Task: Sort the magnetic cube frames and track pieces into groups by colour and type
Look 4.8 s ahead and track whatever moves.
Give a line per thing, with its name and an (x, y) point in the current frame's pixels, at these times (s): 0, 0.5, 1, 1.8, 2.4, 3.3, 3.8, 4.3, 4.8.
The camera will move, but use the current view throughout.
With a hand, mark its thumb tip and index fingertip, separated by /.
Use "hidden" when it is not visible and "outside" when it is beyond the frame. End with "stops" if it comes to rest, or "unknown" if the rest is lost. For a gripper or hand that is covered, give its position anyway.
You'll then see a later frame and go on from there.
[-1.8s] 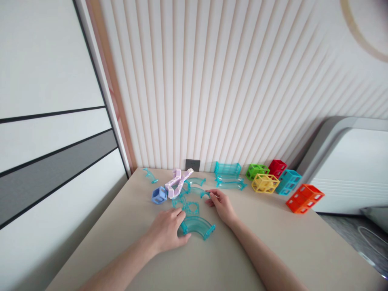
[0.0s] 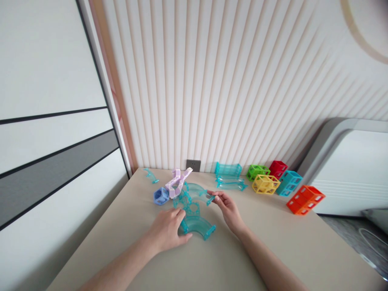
teal curved track: (199, 192) (199, 213) (199, 219) stops
right hand: (216, 197)/(213, 196) (218, 214)/(214, 214) (217, 219)/(213, 220) (219, 223)/(216, 224) (218, 228)/(212, 219) (215, 230)/(214, 228) (214, 231)/(212, 230) stops

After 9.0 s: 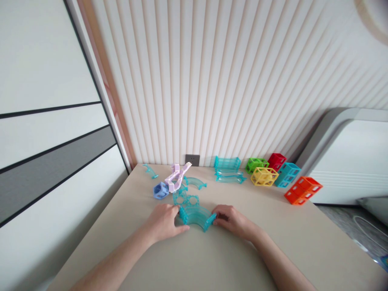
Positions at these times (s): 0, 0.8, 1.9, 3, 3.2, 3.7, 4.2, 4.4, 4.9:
stack of teal curved tracks: (197, 218) (197, 217) (199, 219) (203, 218) (209, 214) (223, 202) (233, 191) stops
teal curved track: (198, 215) (197, 214) (199, 215) (203, 214) (209, 211) (223, 199) (233, 189) stops
right hand: (213, 221)/(213, 222) (216, 230)/(215, 207) (211, 227)/(213, 215) (214, 225)/(217, 216) (220, 221)/(221, 214) (232, 208)/(234, 204) (240, 197)/(242, 194) stops

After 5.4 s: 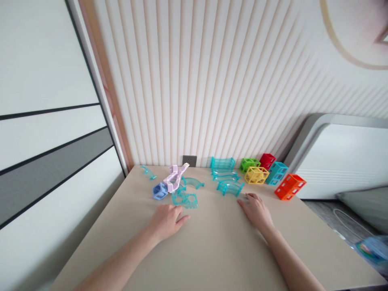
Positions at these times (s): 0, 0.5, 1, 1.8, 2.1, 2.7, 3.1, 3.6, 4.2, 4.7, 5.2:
teal curved track: (193, 181) (193, 181) (193, 181) (196, 185) (197, 180) (198, 182) (191, 191) stops
teal curved track: (149, 172) (149, 172) (149, 172) (147, 171) (144, 171) (172, 183) (183, 190) (183, 190) (186, 189) stops
left hand: (187, 215)/(178, 219) (183, 206)/(183, 211) (142, 181)/(147, 170) (146, 187)/(153, 176) (145, 179)/(149, 173) (161, 183)/(164, 182) (171, 188)/(174, 188) (176, 192)/(177, 189) (174, 192)/(175, 187) (174, 192)/(174, 188) (183, 198)/(177, 185)
right hand: (240, 200)/(242, 198) (202, 196)/(196, 191) (199, 194)/(196, 186) (201, 194)/(199, 194) (202, 192)/(200, 190) (202, 197)/(200, 196) (197, 204)/(194, 202) (196, 205)/(192, 203) (197, 200)/(199, 185) (197, 200)/(200, 185) (198, 197)/(201, 184)

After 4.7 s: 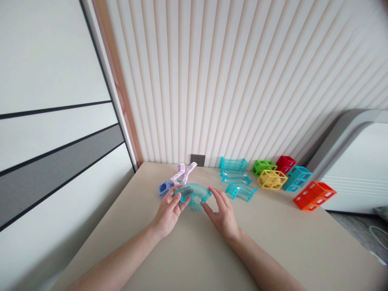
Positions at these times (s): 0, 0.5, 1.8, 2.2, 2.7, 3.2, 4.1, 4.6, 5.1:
teal curved track: (195, 192) (196, 191) (195, 191) (195, 192) (189, 185) (179, 176) (175, 176) stops
teal curved track: (193, 189) (195, 188) (195, 189) (195, 189) (189, 183) (178, 174) (174, 174) stops
teal curved track: hidden hidden hidden hidden hidden (187, 189) (188, 183) (192, 180) (197, 177)
left hand: (180, 192)/(181, 187) (189, 199)/(184, 185) (188, 199)/(182, 188) (187, 198)/(182, 188) (180, 191)/(174, 182) (170, 183)/(165, 176) (168, 181)/(162, 175) stops
right hand: (204, 202)/(208, 187) (205, 199)/(209, 186) (204, 198)/(209, 190) (204, 198)/(208, 190) (209, 196)/(206, 187) (194, 189)/(191, 186) (192, 180)/(190, 182) (199, 171)/(198, 175) (209, 169)/(204, 173)

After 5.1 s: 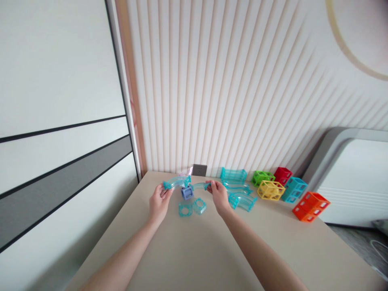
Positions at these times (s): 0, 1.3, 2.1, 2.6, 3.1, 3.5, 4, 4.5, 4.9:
teal curved track: (177, 184) (221, 227) (218, 233) stops
teal curved track: (176, 182) (220, 224) (218, 230) stops
teal curved track: (201, 186) (234, 212) (219, 227) stops
left hand: (172, 188)/(168, 184) (209, 230)/(206, 216) (205, 238)/(203, 222) (205, 237)/(203, 217) (207, 233)/(204, 219) stops
right hand: (212, 178)/(206, 182) (257, 214)/(250, 214) (241, 235)/(234, 238) (237, 236)/(231, 232) (236, 235)/(230, 233) (226, 250)/(228, 231) (227, 245)/(228, 231) (227, 245)/(230, 229) (227, 245)/(233, 225)

